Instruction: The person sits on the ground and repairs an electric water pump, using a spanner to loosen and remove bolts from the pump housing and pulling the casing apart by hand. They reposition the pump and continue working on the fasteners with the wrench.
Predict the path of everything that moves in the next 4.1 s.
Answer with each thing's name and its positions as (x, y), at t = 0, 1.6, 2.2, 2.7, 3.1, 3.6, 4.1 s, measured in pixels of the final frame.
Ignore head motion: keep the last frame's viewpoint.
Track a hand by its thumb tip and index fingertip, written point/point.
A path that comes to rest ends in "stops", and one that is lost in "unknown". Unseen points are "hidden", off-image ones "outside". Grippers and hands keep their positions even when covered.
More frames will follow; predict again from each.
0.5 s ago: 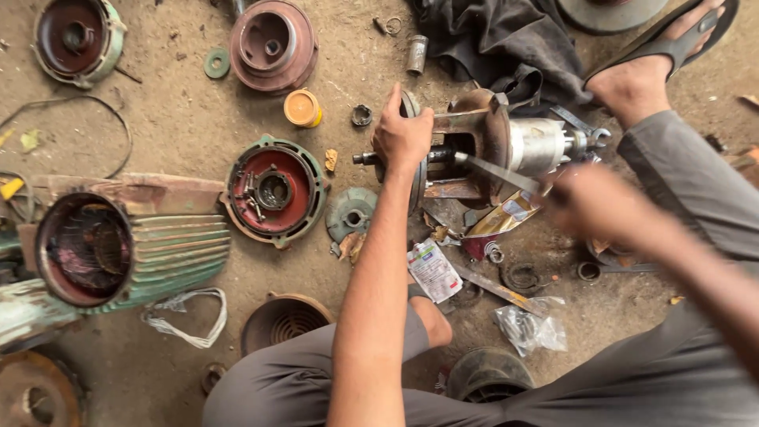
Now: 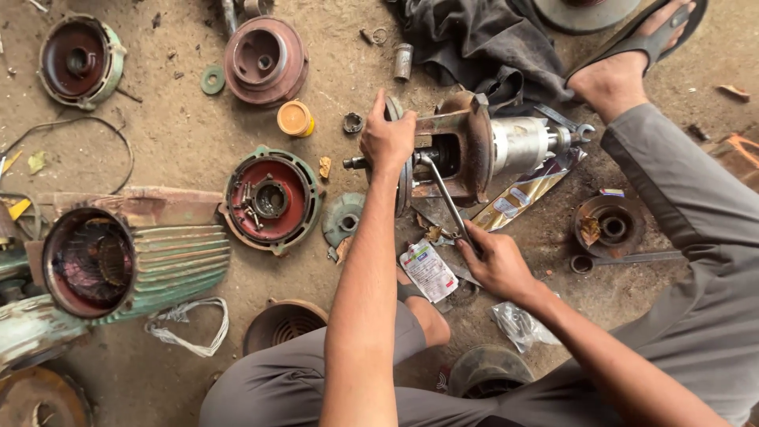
long steel wrench: (448, 200) hidden (489, 160) (445, 208) (451, 203) hidden hidden
left hand: (408, 118)/(376, 89) (415, 117)/(380, 91) (412, 113)/(379, 87) (398, 121)/(371, 90) (399, 124)/(369, 95) (406, 134)/(375, 107) (411, 119)/(378, 93)

